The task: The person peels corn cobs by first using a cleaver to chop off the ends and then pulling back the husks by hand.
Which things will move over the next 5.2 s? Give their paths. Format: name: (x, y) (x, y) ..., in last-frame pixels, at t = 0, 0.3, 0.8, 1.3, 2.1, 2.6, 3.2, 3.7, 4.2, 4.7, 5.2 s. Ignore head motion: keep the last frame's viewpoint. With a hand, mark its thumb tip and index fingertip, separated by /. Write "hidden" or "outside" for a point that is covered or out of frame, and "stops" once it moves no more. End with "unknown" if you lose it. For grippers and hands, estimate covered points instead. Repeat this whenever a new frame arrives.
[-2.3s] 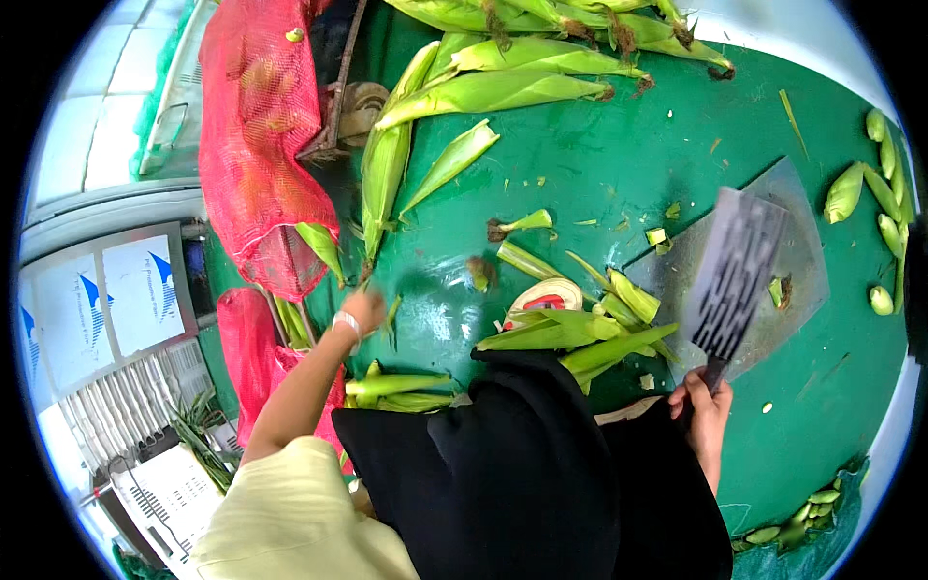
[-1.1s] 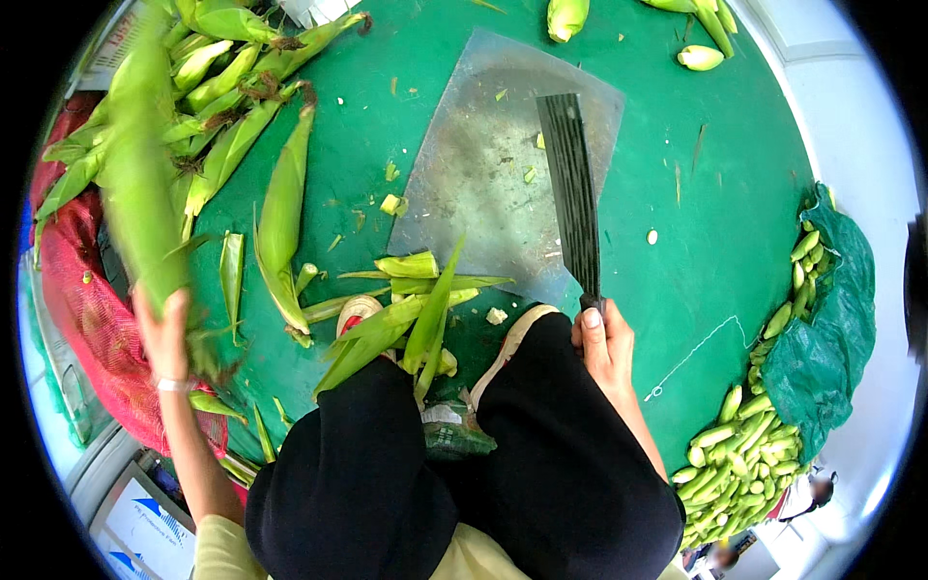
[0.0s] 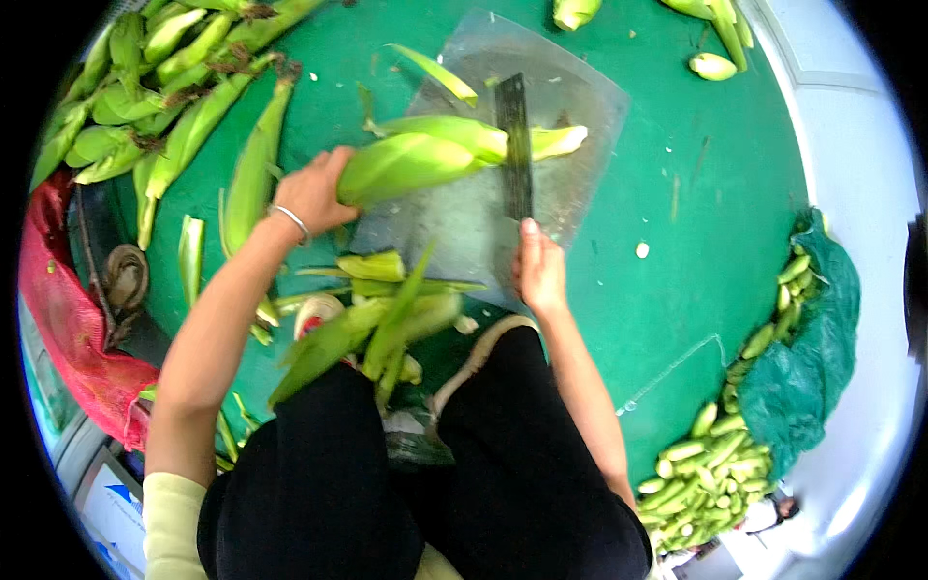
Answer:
cleaver with patterned blade: (515, 152) (506, 148) (418, 248) (369, 289) (511, 132) (526, 185) (519, 143) (502, 160) (476, 182) (451, 171) (451, 171)
corn cob in green husk: (418, 159) (384, 181) (195, 171) (326, 90) (436, 176) (432, 130) (439, 185) (426, 235) (442, 215) (443, 239) (316, 206)
corn stalk end with husk leaves: hidden (524, 140) (353, 230) (256, 304) (221, 306) stops
left hand: (348, 214)/(345, 161) (323, 176)/(347, 221) (141, 231)/(189, 252) (247, 155)/(259, 144) (371, 144)/(352, 177) (407, 162)/(378, 103) (369, 214)/(408, 154) (390, 199)/(390, 211) (346, 271)/(364, 188) (381, 267)/(398, 185) (346, 181)/(339, 223)
right hand: (519, 213)/(513, 233) (527, 210)/(515, 253) (485, 324)/(491, 340) (429, 354)/(454, 355) (526, 225)/(521, 248) (535, 261)/(514, 296) (531, 236)/(519, 255) (512, 250)/(509, 278) (498, 252)/(512, 268) (439, 233)/(448, 278) (417, 194)/(416, 236)

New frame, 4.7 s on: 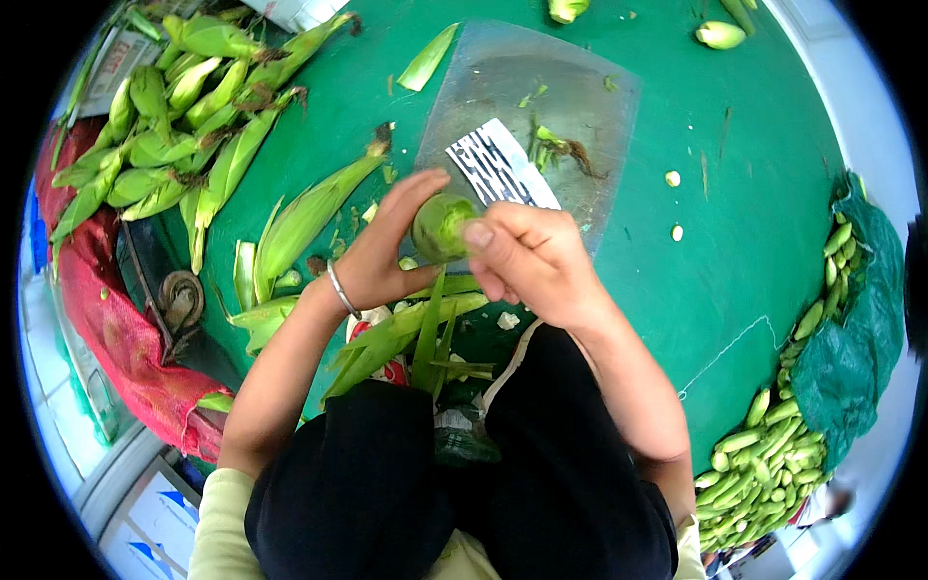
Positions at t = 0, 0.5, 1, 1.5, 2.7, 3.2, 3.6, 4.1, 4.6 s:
cleaver with patterned blade: (503, 174) (503, 174) (503, 174) (503, 174) (531, 194) (543, 135) (521, 171) (448, 292) (535, 147)
corn cob in green husk: (444, 228) (349, 208) (444, 240) (352, 212) (602, 2) stops
corn cob in green husk: (307, 217) (307, 217) (307, 217) (307, 217) (298, 150) (434, 186) (419, 196) (293, 145) (414, 171)
corn stalk end with husk leaves: hidden hidden hidden hidden hidden hidden hidden (392, 316) (367, 306)
left hand: (428, 267)/(438, 188) (385, 188)/(382, 227) (467, 263)/(438, 268) (366, 146)/(390, 159) (219, 198)/(221, 182) (379, 219)/(362, 187) (372, 211)/(359, 187) (215, 208)/(238, 196) (346, 182)/(345, 168)
right hand: (472, 230)/(487, 273) (451, 195)/(454, 235) (500, 201)/(502, 197) (441, 313)/(457, 237) (571, 299)/(589, 288) (566, 236)/(560, 264) (548, 238)/(551, 265) (500, 344)/(509, 360) (557, 244)/(552, 275)

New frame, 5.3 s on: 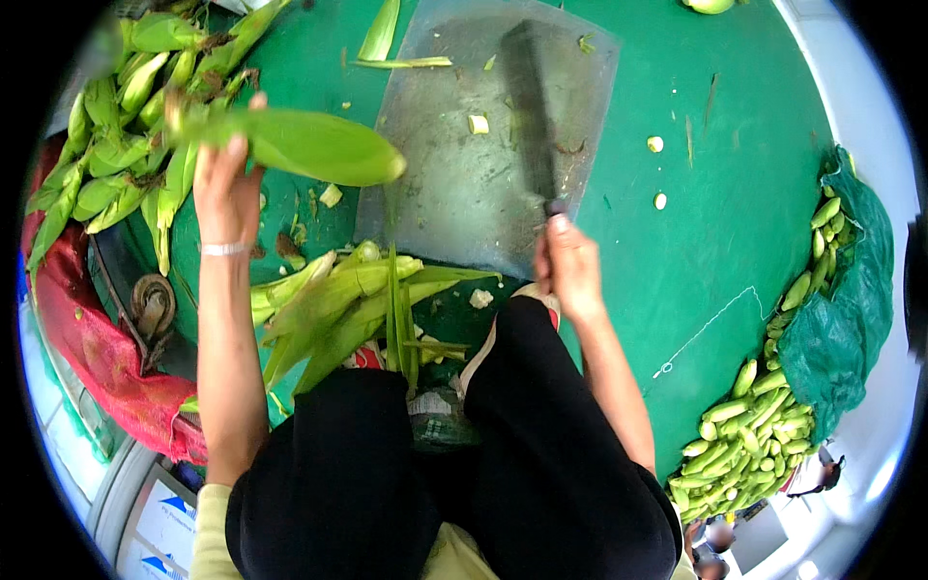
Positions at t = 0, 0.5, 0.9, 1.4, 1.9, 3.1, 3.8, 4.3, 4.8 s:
cleaver with patterned blade: (531, 116) (474, 243) (526, 90) (507, 94) (493, 82) (479, 129) stops
corn cob in green husk: (297, 144) (398, 133) (401, 145) (366, 187) (355, 187) (332, 190) (344, 153) (382, 147) (386, 201)
left hand: (254, 130)/(247, 108) (385, 155)/(395, 103) (396, 163)/(411, 118) (387, 169)/(404, 149) (378, 176)/(395, 146) (311, 171)/(284, 163) (302, 148)/(286, 161) (314, 144)/(315, 168) (307, 190)/(308, 211)
right hand: (562, 209)/(547, 246) (528, 316)/(535, 316) (548, 203)/(535, 241) (535, 206)/(531, 245) (533, 189)/(523, 235) (333, 190)/(354, 247) (330, 160)/(345, 194) (414, 142)/(438, 107) (382, 141)/(375, 146)

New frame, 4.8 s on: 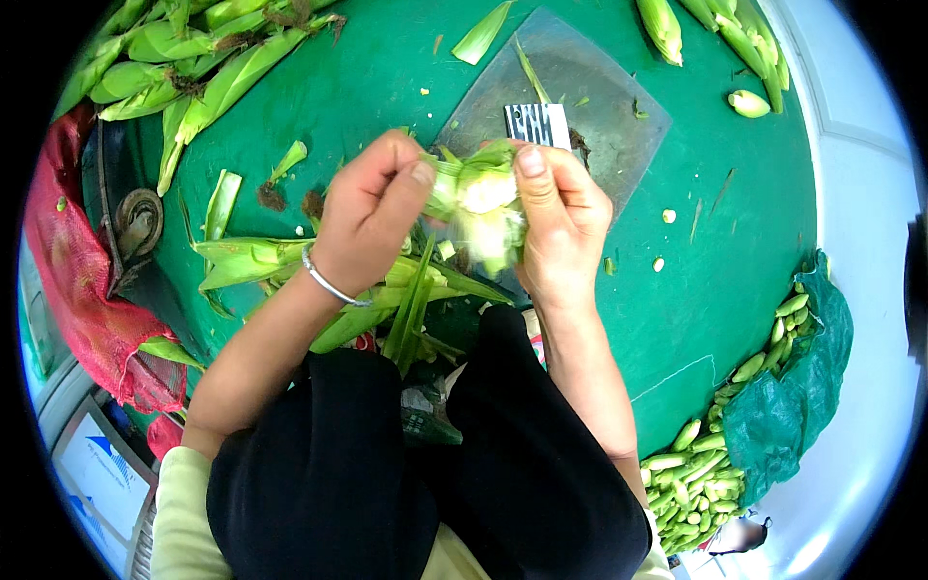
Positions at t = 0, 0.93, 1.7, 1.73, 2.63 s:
corn cob in green husk: (478, 203) (476, 222) (410, 298) (409, 302) (715, 81)
left hand: (428, 166)/(417, 186) (496, 265)/(502, 190) (332, 168)/(345, 178) (342, 182)/(354, 191) (410, 316)/(437, 266)
right hand: (520, 156)/(498, 154) (516, 179)/(519, 220) (454, 348)/(429, 296) (459, 352)/(433, 303) (715, 90)/(718, 93)

